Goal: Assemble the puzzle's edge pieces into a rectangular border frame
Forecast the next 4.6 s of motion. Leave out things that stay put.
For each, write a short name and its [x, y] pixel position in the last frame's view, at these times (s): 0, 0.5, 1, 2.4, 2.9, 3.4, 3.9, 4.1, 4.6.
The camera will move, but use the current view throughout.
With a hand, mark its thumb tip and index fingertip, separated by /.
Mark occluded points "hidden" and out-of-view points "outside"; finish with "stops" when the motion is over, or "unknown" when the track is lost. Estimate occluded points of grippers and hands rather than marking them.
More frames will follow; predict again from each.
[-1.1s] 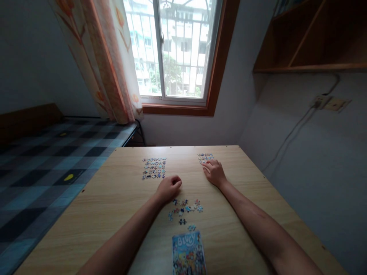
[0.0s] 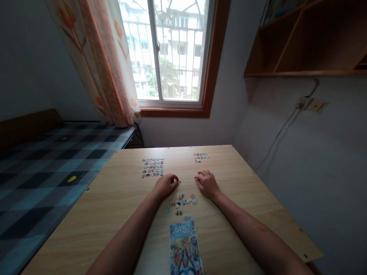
dark blue and white puzzle piece: [179, 182] [181, 180] [197, 171] [204, 162] [204, 162] stops
left hand: [177, 183]/[179, 183] [178, 178]/[178, 179] [176, 177]/[176, 179] [175, 176]/[176, 179] [176, 176]/[176, 180] [176, 177]/[176, 180] [176, 177]/[177, 179] [176, 177]/[177, 179] [174, 173]/[175, 176]
right hand: [198, 180]/[195, 179] [186, 183]/[181, 183] [198, 171]/[197, 172] [206, 163]/[205, 163] [206, 163]/[204, 162] [204, 162]/[203, 162] [204, 162]/[202, 161] [205, 161]/[203, 160] [180, 197]/[177, 195]

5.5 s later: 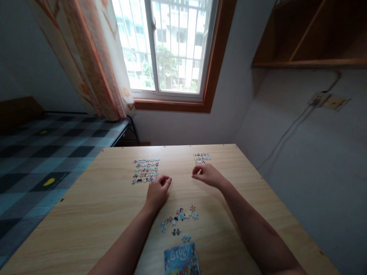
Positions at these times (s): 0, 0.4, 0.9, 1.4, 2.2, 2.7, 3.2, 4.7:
pale multicolored puzzle piece: [193, 176] [209, 166] stops
pink puzzle piece: [192, 209] [192, 209] [192, 209] [192, 209] [192, 209] [192, 209] [192, 209] [212, 162]
right hand: [193, 177]/[193, 177] [210, 166]/[208, 167] [210, 164]/[209, 164] [210, 163]/[208, 162] [210, 162]/[209, 161] [210, 164]/[208, 162] [196, 201]/[197, 199] [213, 162]/[212, 162]

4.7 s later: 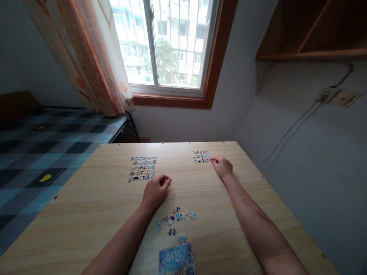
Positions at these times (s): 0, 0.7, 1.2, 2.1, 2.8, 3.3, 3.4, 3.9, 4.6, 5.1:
blue puzzle piece: [159, 225] [159, 225] [159, 225] [180, 193] [197, 171] [195, 175] [193, 179] [181, 194] stops
light blue puzzle piece: [192, 215] [192, 215] [192, 215] [192, 215] [192, 215] [192, 215] [192, 215] [192, 215] [202, 187] [198, 169]
right hand: [212, 160]/[211, 160] [214, 159]/[213, 159] [187, 196]/[185, 198] [181, 192]/[184, 196] [198, 171]/[196, 172] [196, 175]/[195, 176] [194, 180]/[192, 181] [187, 204]/[188, 201] [203, 189]/[204, 188] [199, 167]/[200, 166]

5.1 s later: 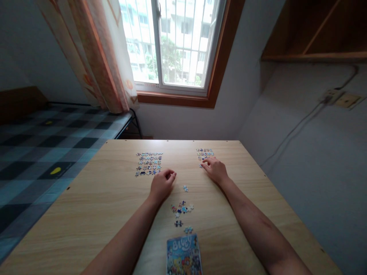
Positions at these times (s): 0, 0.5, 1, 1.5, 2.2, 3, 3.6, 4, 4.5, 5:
blue puzzle piece: [186, 188] [186, 188] [186, 188] [186, 188] [207, 172] hidden hidden hidden hidden hidden
right hand: [203, 164]/[204, 163] [203, 165]/[201, 165] [202, 164]/[201, 164] [194, 177]/[191, 177] [209, 172]/[207, 173] [199, 192]/[195, 192] [189, 209]/[182, 210] [188, 212]/[181, 212] [188, 212]/[185, 210] [190, 216]/[189, 215]

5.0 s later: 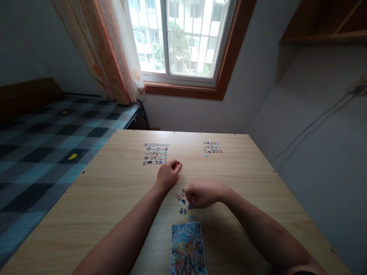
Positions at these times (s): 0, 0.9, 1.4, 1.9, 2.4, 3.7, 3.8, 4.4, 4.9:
blue puzzle piece: hidden [202, 180] [202, 180] [202, 180] [202, 179] [215, 155] stops
turquoise puzzle piece: [190, 205] [214, 156] [211, 155] stops
right hand: [194, 205]/[193, 204] [214, 156]/[215, 157] [213, 156]/[211, 156] [212, 155]/[210, 155] [204, 179]/[204, 178] [215, 155]/[214, 155] [215, 155]/[215, 154] [199, 188]/[198, 187] [200, 196]/[198, 197]

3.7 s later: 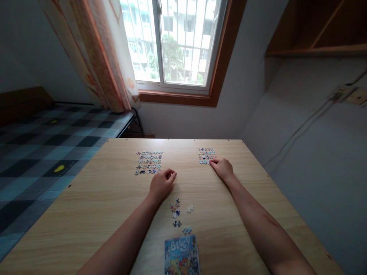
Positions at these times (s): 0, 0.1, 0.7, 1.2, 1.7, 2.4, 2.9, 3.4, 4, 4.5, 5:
cream puzzle piece: [190, 209] [190, 209] [190, 209] [191, 207] [217, 167] [215, 165] [213, 163] stops
orange and navy puzzle piece: [178, 202] [178, 202] [178, 202] [178, 202] [178, 202] [178, 202] [178, 202] [178, 202] [178, 204] [181, 202] [219, 174]
right hand: [210, 162]/[210, 162] [211, 161]/[210, 161] [194, 198]/[193, 197] [195, 207]/[193, 207] [219, 167]/[216, 167] [218, 166]/[215, 166] [215, 163]/[213, 163] [215, 163]/[212, 163] [185, 204]/[179, 204] [184, 201]/[183, 202] [223, 174]/[218, 175]

